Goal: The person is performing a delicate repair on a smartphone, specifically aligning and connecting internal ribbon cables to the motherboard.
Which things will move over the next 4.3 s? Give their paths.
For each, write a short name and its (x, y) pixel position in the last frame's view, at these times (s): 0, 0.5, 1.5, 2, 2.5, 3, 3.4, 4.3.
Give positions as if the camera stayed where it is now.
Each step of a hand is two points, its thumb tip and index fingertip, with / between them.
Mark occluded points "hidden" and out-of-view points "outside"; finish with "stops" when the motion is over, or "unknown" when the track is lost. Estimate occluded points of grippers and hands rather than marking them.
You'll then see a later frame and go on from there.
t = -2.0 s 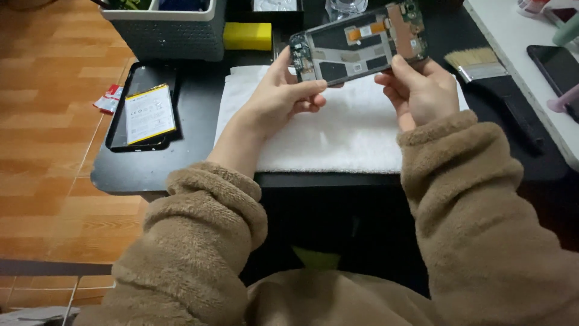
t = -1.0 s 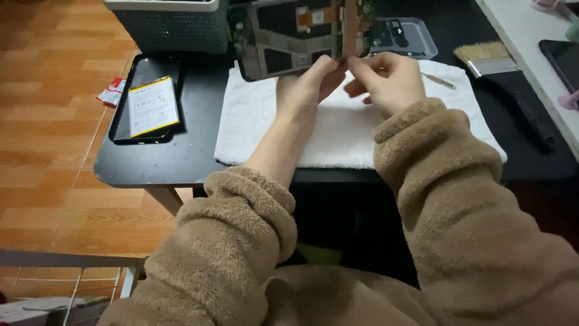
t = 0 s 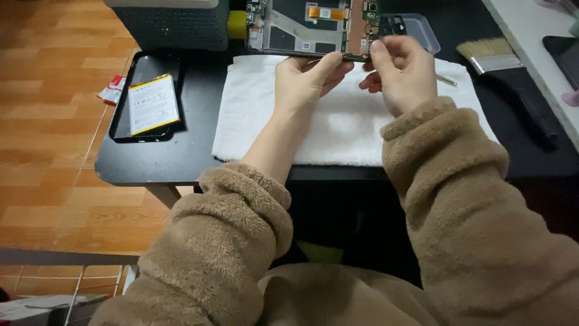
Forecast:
opened smartphone with exposed circuit boards: (312, 27) (309, 29) (309, 28) (312, 29) (309, 29) (308, 29) (305, 29) (301, 30)
left hand: (341, 55)/(341, 55) (336, 61)/(341, 59) (339, 62)/(342, 60) (340, 64)/(344, 58) (337, 66)/(335, 70) (337, 65)/(338, 65) (336, 61)/(339, 58) (339, 56)/(334, 54)
right hand: (375, 44)/(373, 46) (356, 64)/(360, 59) (357, 54)/(362, 59) (358, 51)/(364, 58) (355, 59)/(359, 68) (354, 61)/(359, 72) (358, 60)/(369, 61) (355, 56)/(355, 66)

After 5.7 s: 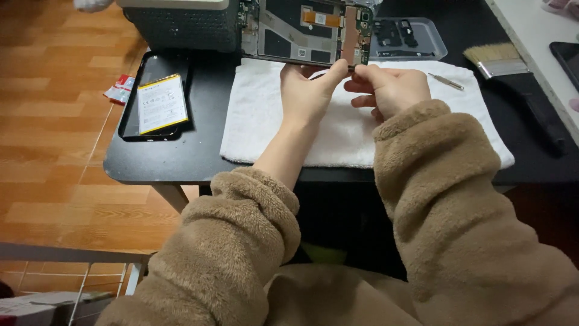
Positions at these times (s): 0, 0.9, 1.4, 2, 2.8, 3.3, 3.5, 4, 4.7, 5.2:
opened smartphone with exposed circuit boards: (307, 32) (305, 36) (311, 82) (308, 90) stops
left hand: (341, 65)/(341, 61) (340, 63)/(335, 67) (355, 84)/(353, 100) (327, 111)/(341, 108) (335, 117)/(351, 102) (336, 120)/(351, 104) (337, 121)/(348, 104) (337, 122)/(355, 100) (337, 123)/(349, 110) (336, 124)/(349, 110)
right hand: (357, 68)/(350, 78) (354, 60)/(349, 74) (357, 88)/(360, 103) (351, 102)/(378, 118) (355, 97)/(374, 111) (358, 97)/(373, 112) (361, 96)/(374, 111) (355, 98)/(372, 111) (355, 106)/(369, 115) (357, 106)/(368, 114)

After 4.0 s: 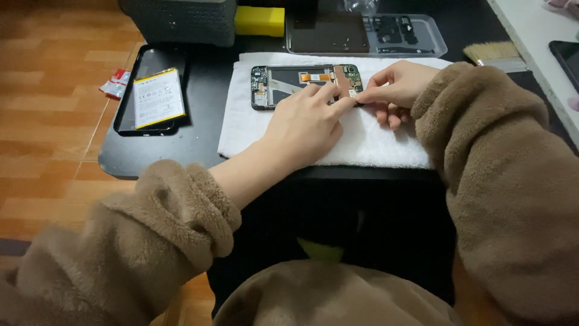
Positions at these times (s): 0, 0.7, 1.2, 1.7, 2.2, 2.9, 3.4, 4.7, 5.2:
left hand: (335, 118)/(354, 96) (336, 120)/(347, 106) (334, 121)/(348, 107) (335, 117)/(348, 106) (334, 120)/(346, 107) (333, 122)/(345, 106) (337, 118)/(350, 109) (344, 100)/(350, 101) (343, 105)/(351, 104)

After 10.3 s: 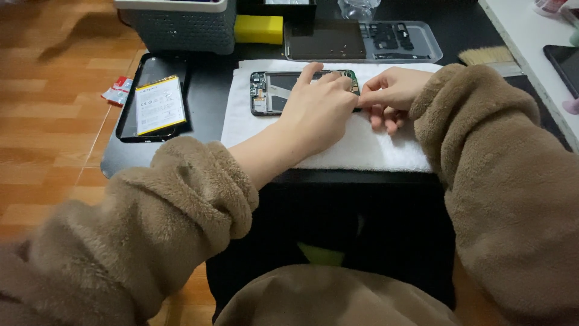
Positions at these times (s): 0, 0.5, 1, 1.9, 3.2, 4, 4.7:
left hand: (340, 108)/(351, 109) (340, 99)/(329, 113) (342, 86)/(346, 70) (352, 102)/(349, 71) (349, 99)/(348, 77) (349, 99)/(347, 81) (352, 100)/(344, 84)

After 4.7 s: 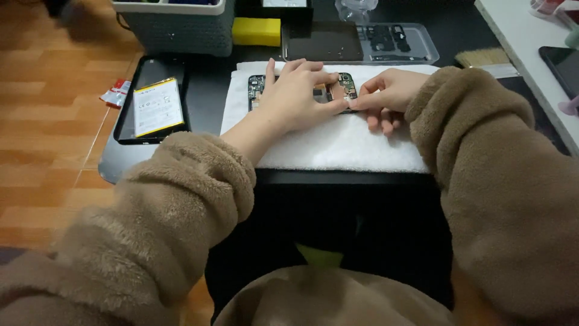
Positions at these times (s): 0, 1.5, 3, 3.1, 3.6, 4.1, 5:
left hand: (349, 101)/(341, 84) (349, 100)/(338, 81) (348, 98)/(337, 87) (358, 95)/(338, 83) (345, 99)/(340, 82) (342, 99)/(340, 80) (340, 90)/(342, 81)

